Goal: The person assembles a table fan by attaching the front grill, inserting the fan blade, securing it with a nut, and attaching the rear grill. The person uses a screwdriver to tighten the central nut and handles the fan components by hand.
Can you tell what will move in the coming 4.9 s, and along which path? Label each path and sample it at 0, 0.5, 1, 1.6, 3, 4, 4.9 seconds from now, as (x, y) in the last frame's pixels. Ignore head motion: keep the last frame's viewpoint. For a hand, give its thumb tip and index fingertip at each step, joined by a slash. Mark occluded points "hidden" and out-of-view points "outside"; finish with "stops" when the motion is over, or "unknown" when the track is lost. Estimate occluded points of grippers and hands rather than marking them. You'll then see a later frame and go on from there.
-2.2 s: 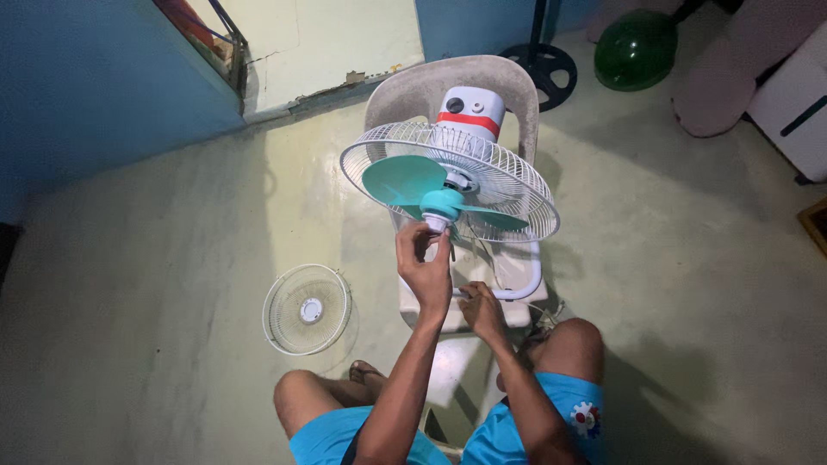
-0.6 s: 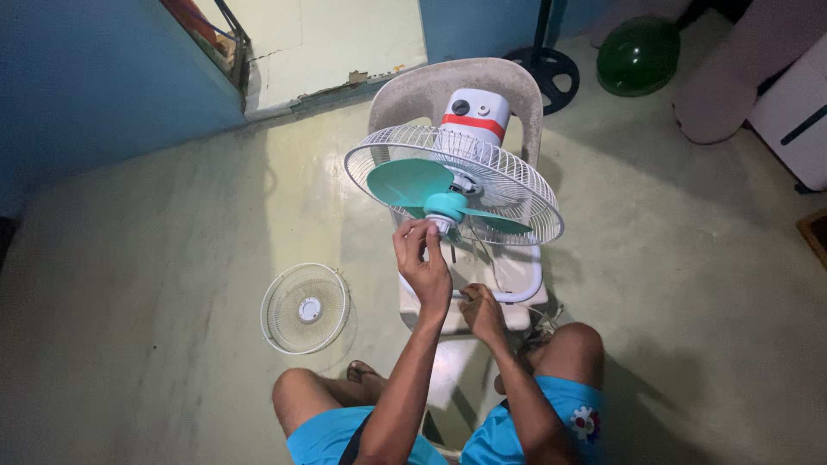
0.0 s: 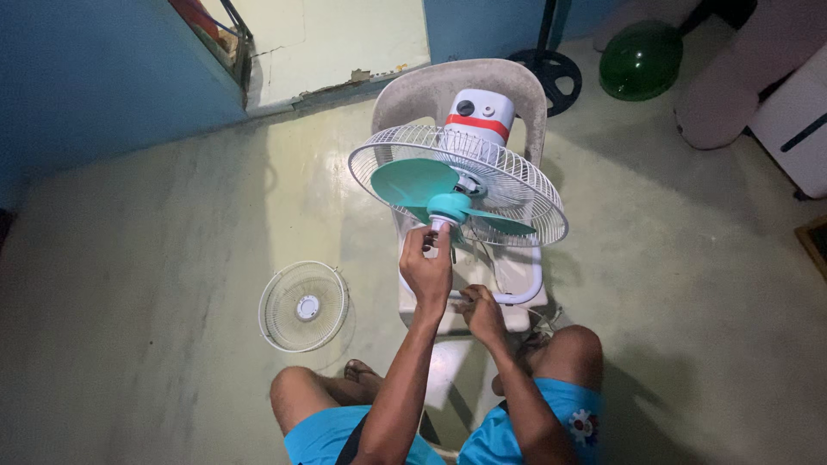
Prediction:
left hand: (445, 227)/(436, 229) (455, 238)/(433, 222) (453, 241)/(427, 226) (456, 241)/(423, 224) (464, 243)/(440, 241) (453, 237)/(436, 234) (451, 234)/(433, 229)
right hand: (461, 307)/(463, 293) (463, 307)/(463, 293) (463, 308)/(464, 291) (465, 308)/(464, 293) (466, 306)/(464, 293) (465, 308)/(463, 295) (507, 267)/(513, 252)

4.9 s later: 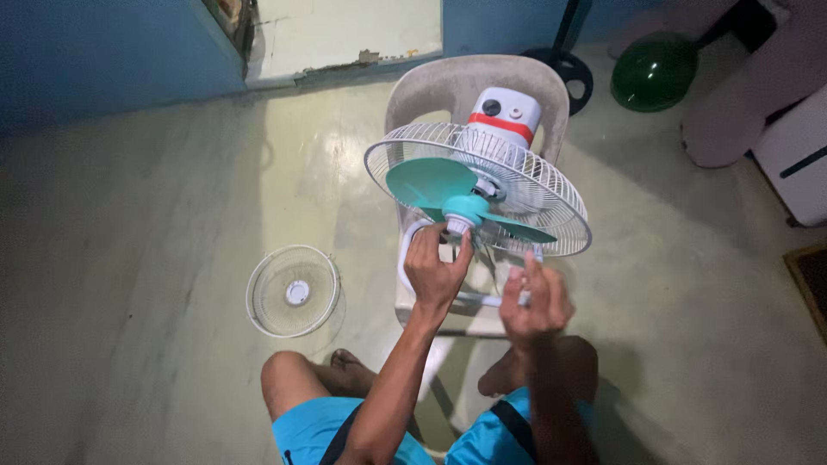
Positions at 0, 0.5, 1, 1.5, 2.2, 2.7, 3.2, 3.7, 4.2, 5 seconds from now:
white wire front fan grill: (293, 292) (293, 292) (293, 292) (293, 292) (293, 292) (293, 292) (293, 292) (300, 270) (302, 271) (340, 246)
white ribbed blade nut: (457, 225) (457, 228) (456, 229) (459, 228) (477, 232) stops
teal three-wing fan blade: (464, 207) (463, 211) (463, 212) (467, 213) (480, 210) (488, 216) stops
left hand: (466, 234)/(448, 228) (464, 234)/(446, 228) (467, 232)/(451, 240) (465, 230)/(457, 243) (459, 247)/(454, 246) (377, 302)/(375, 301) (356, 291)/(350, 292) (334, 271)/(327, 271) (320, 274)/(319, 274) (242, 294)/(260, 281)
right hand: (521, 272)/(530, 258) (538, 246)/(539, 236) (540, 246)/(541, 240) (543, 247)/(544, 243) (557, 267)/(560, 252) (469, 315)/(472, 314) (350, 271)/(353, 268) (339, 289)/(340, 283) (337, 281)/(337, 285) (400, 284)/(400, 270)

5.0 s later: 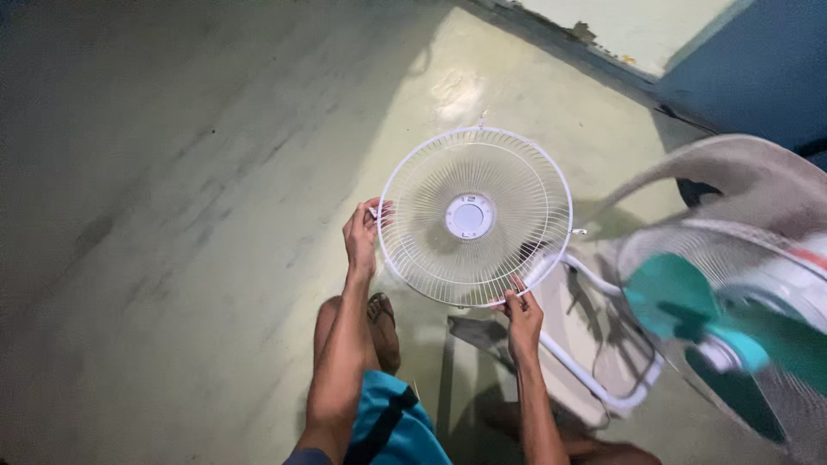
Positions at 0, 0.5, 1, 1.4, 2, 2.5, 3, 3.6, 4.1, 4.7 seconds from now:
white wire front fan grill: (474, 217) (449, 255) (455, 293) (455, 289) (453, 342) (446, 346) (452, 351) (554, 361) (556, 345) (570, 344)
left hand: (360, 206)/(379, 201) (319, 283)/(347, 269) (365, 359)/(350, 293) (361, 353)/(349, 287) (352, 294)/(378, 273) (374, 314)/(400, 292) (464, 333)/(506, 320) (482, 329)/(506, 315) (478, 294)/(486, 261) (608, 449)/(680, 398)
right hand: (508, 292)/(512, 275) (522, 343)/(525, 318) (541, 380)/(534, 352) (565, 385)/(542, 359) (522, 445)/(558, 448) outside outside outside outside (596, 369)/(602, 335)

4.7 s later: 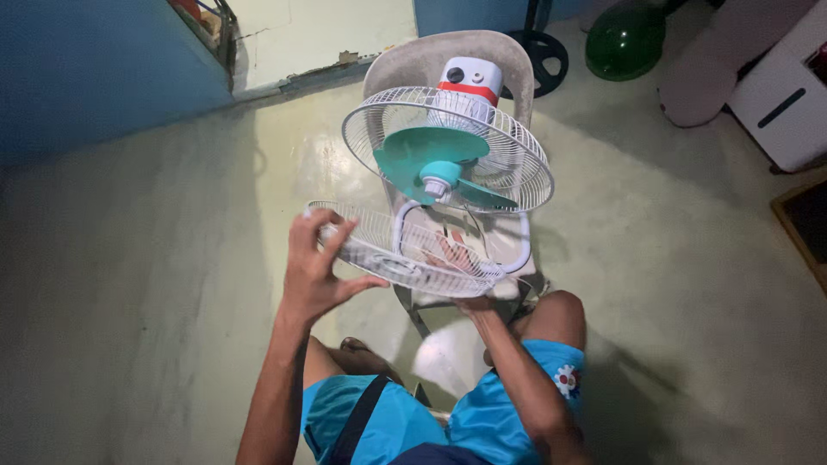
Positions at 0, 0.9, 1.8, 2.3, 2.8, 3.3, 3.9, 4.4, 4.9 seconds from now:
white wire front fan grill: (403, 252) (418, 245) (419, 249) (420, 249) (438, 239) (444, 197) (450, 168) (452, 166) (465, 163)
left hand: (386, 284)/(357, 219) (401, 284)/(363, 245) (408, 290)/(374, 256) (411, 290)/(378, 255) (392, 232)/(396, 216) (401, 155)/(408, 146) (414, 100)/(417, 88) (420, 95)/(419, 86) (421, 100)/(419, 94)
right hand: (456, 256)/(452, 232) (453, 224)/(442, 205) (454, 224)/(440, 206) (454, 223)/(440, 207) (452, 224)/(438, 209) (456, 218)/(434, 205) (437, 230)/(421, 213) (442, 228)/(424, 213) (543, 222)/(541, 214)

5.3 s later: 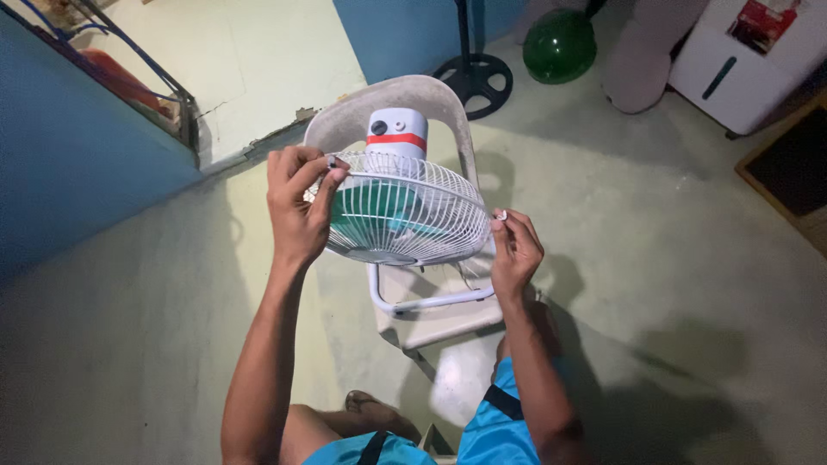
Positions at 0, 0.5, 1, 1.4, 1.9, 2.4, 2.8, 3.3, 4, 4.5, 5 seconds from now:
white wire front fan grill: (401, 220) (400, 222) (400, 221) (401, 221) (398, 221) (372, 233) (360, 243) (387, 228) (383, 224) (379, 230) (381, 235)
white table fan body with red stripe and rear grill: (395, 177) (395, 177) (395, 177) (395, 177) (395, 179) (387, 184) (384, 189) (410, 178) (406, 180) stops
left hand: (343, 173)/(339, 167) (337, 171)/(337, 171) (340, 173)/(340, 172) (340, 172)/(341, 171) (336, 177)/(326, 168) (338, 177)/(333, 168) (323, 181)/(315, 169) (332, 223)/(345, 213) (332, 235)/(348, 225) (323, 239)/(328, 223) (323, 228)/(328, 218)
right hand: (496, 221)/(498, 212) (492, 224)/(502, 213) (492, 225)/(495, 214) (494, 225)/(495, 218) (496, 223)/(501, 207) (408, 236)/(409, 185) (354, 219)/(336, 173) (353, 208)/(330, 164) (354, 208)/(322, 173) (357, 209)/(320, 174) (372, 208)/(338, 172)

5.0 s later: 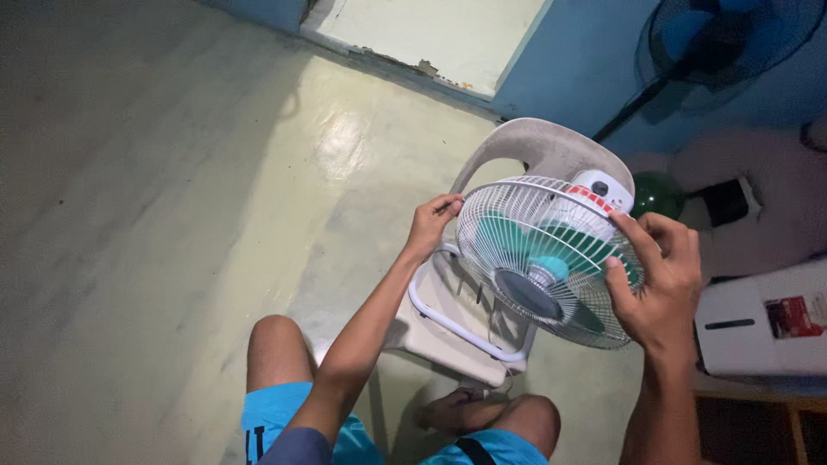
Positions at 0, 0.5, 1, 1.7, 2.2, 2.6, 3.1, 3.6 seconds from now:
white wire front fan grill: (543, 267) (541, 262) (549, 250) (555, 261) (561, 259) (560, 262) (507, 285) (554, 268)
teal three-wing fan blade: (552, 265) (552, 265) (552, 265) (552, 265) (554, 258) (547, 259) (510, 280) (548, 270)
white table fan body with red stripe and rear grill: (576, 232) (573, 227) (586, 221) (597, 236) (600, 235) (598, 235) (546, 246) (596, 231)
left hand: (460, 205)/(464, 198) (458, 205)/(461, 203) (453, 214)/(459, 201) (464, 233)/(457, 203) (453, 216)/(465, 198) (449, 203)/(464, 190) (427, 219)/(442, 216) (465, 211)/(474, 220)
right hand: (611, 264)/(616, 216) (612, 257)/(614, 215) (616, 246)/(620, 208) (613, 267)/(620, 228) (625, 311)/(668, 261) (624, 323)/(679, 264) (668, 306)/(702, 261) (641, 295)/(664, 281)

